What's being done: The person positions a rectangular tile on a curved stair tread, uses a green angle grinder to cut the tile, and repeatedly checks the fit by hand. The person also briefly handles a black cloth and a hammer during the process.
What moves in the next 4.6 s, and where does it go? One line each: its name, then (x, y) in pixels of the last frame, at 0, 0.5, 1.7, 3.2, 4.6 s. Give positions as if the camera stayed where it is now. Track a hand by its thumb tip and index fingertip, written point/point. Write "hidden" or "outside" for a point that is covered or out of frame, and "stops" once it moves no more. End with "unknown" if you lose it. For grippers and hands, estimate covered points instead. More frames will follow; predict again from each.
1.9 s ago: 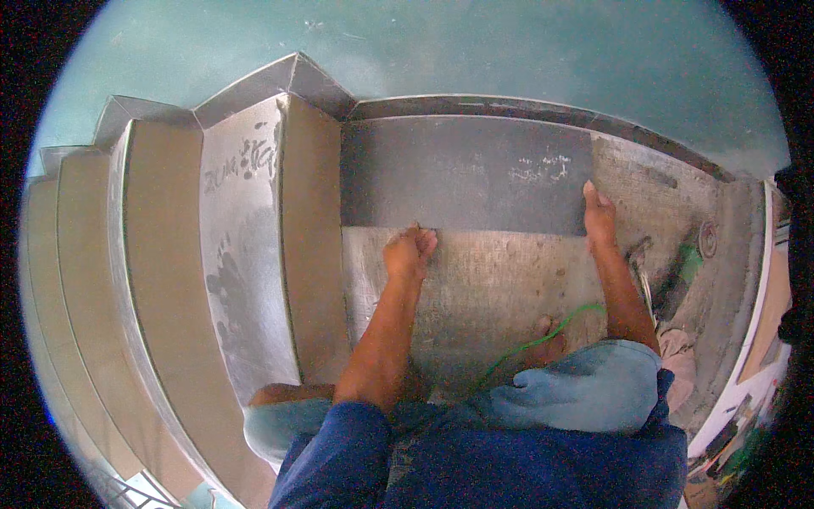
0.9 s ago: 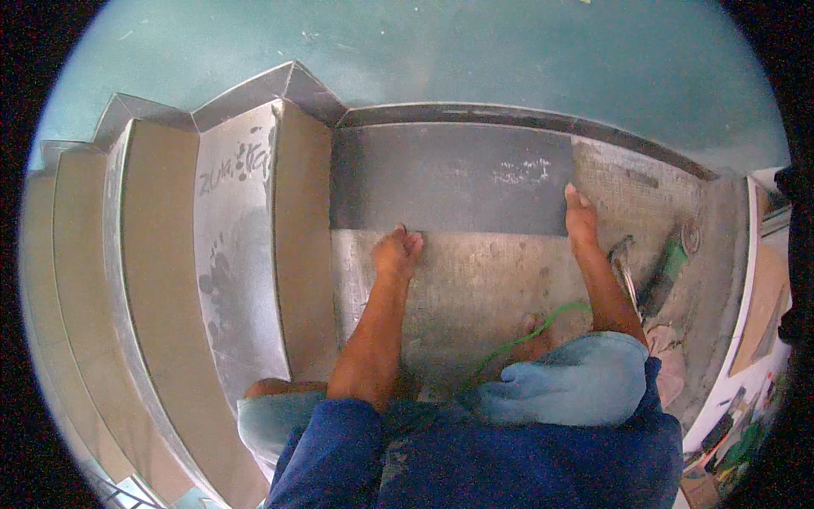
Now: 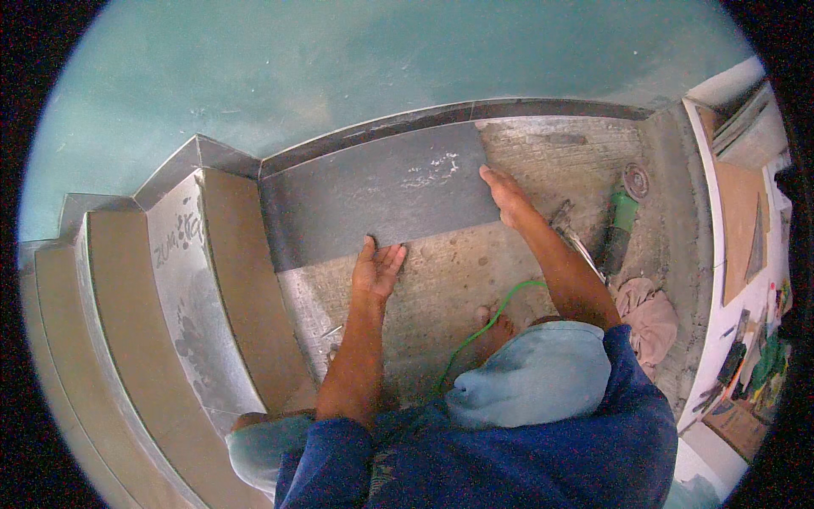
green angle grinder: (621, 216) (621, 216) (621, 216) (630, 217) (648, 255)
left hand: (365, 239)/(381, 242) (382, 234)/(396, 235) (385, 236)/(403, 238) (376, 229)/(389, 229) (396, 228)/(406, 236)
right hand: (481, 167)/(483, 171) (473, 170)/(480, 174) (477, 172)/(481, 174) (612, 255)/(633, 244) (585, 253)/(592, 235)

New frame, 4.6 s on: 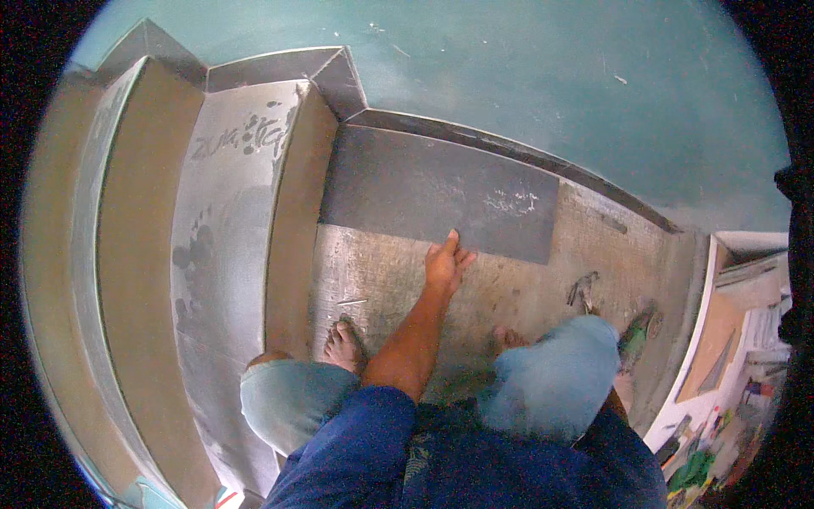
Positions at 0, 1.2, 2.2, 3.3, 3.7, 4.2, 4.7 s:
green angle grinder: (633, 340) hidden hidden hidden (658, 323) stops
left hand: (453, 231)/(455, 242) (461, 224)/(462, 234) (483, 236)/(480, 238) (462, 231)/(462, 244) (443, 229)/(443, 237) (437, 230)/(443, 236) (445, 233)/(452, 226)
right hand: (583, 318)/(594, 306) (547, 219)/(548, 196) (349, 117)/(369, 127) (529, 189)/(545, 193) (550, 206)/(545, 210) (528, 208)/(516, 206) (528, 210)/(519, 208)

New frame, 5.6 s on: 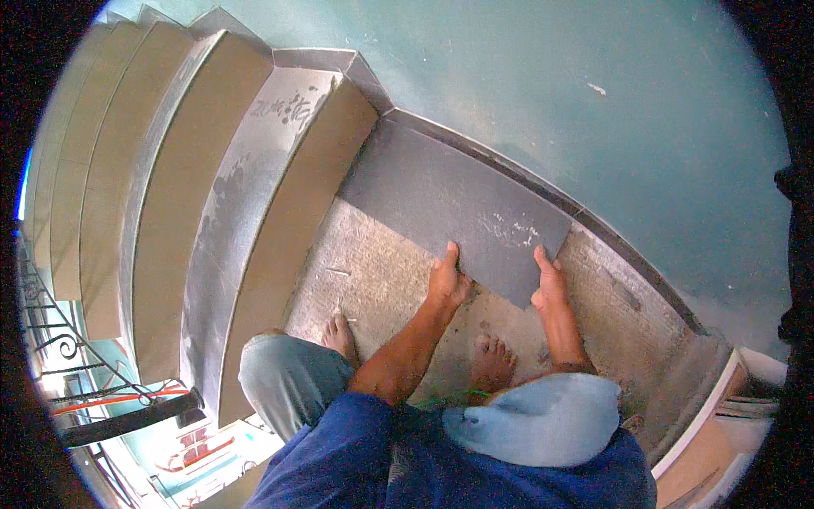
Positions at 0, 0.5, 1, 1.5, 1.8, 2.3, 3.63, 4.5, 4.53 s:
left hand: (448, 243)/(465, 246) (449, 241)/(461, 246) (478, 255)/(492, 256) (481, 257)/(489, 258) (478, 256)/(489, 257) (478, 253)/(492, 257) (474, 254)/(492, 261) (485, 259)/(493, 260) (484, 257)/(493, 258)
right hand: (539, 246)/(537, 244) (540, 246)/(540, 244) (543, 245)/(534, 243) (552, 221)/(543, 225) (553, 224)/(549, 229) (555, 225)/(546, 225) stops

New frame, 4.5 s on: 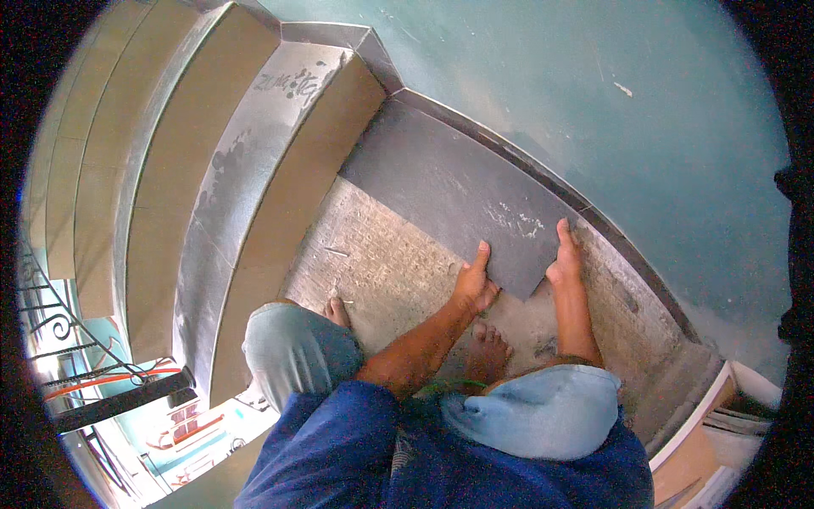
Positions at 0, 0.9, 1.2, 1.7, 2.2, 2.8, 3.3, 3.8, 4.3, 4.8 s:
left hand: (486, 242)/(495, 243) (484, 237)/(499, 238) (485, 239)/(499, 242) (486, 237)/(498, 242) (464, 244)/(471, 254) (425, 210)/(443, 208) (424, 208)/(439, 207) (424, 210)/(438, 210) (391, 194)/(411, 191) (396, 195)/(411, 196)
right hand: (564, 218)/(552, 218) (558, 229)/(551, 227) (558, 228)/(554, 228) (557, 230)/(552, 227) (556, 229)/(549, 224) (555, 232)/(547, 227) (567, 203)/(556, 201) (554, 208)/(553, 209) (555, 211)/(560, 215) (556, 211)/(558, 214)

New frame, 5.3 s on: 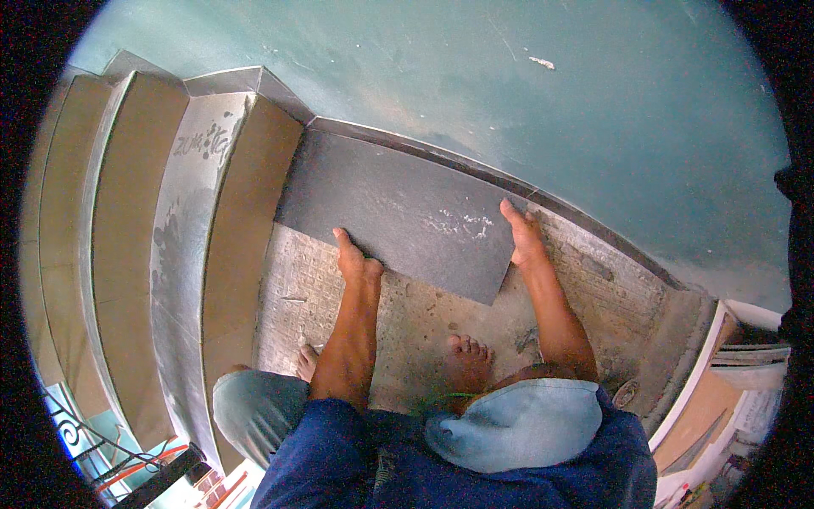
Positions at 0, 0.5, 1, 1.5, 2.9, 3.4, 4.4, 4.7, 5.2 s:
left hand: (339, 227)/(352, 226) (338, 228)/(354, 228) (339, 226)/(358, 224) (341, 225)/(357, 225) (378, 248)/(388, 258) (378, 248)/(389, 258) (388, 247)/(397, 256) stops
right hand: (503, 200)/(495, 201) (505, 199)/(502, 200) (506, 200)/(506, 203) (504, 197)/(500, 199) (509, 197)/(504, 199) (518, 217)/(514, 215) (499, 236)/(495, 237) (498, 240)/(495, 242) (499, 241)/(506, 248)

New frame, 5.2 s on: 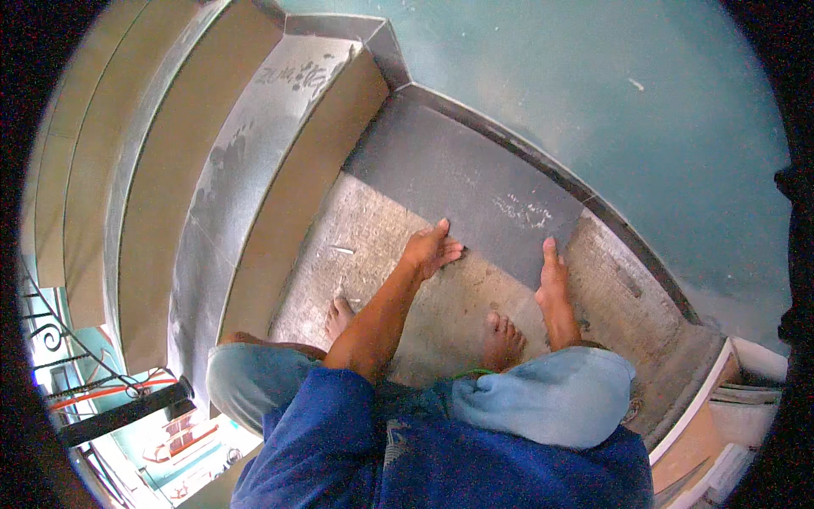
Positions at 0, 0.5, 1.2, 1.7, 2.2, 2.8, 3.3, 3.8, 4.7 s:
left hand: (446, 221)/(450, 233) (444, 220)/(449, 234) (471, 231)/(489, 236) (479, 234)/(487, 239) (474, 232)/(484, 239) (479, 232)/(486, 239) (476, 232)/(487, 243) (458, 234)/(456, 251) (419, 106)/(396, 93)
right hand: (547, 239)/(549, 250) (549, 239)/(542, 245) (551, 239)/(539, 243) (549, 240)/(539, 251) (547, 241)/(542, 248) (550, 240)/(540, 245) (549, 242)/(542, 252) (550, 244)/(540, 246) (558, 260)/(550, 266)

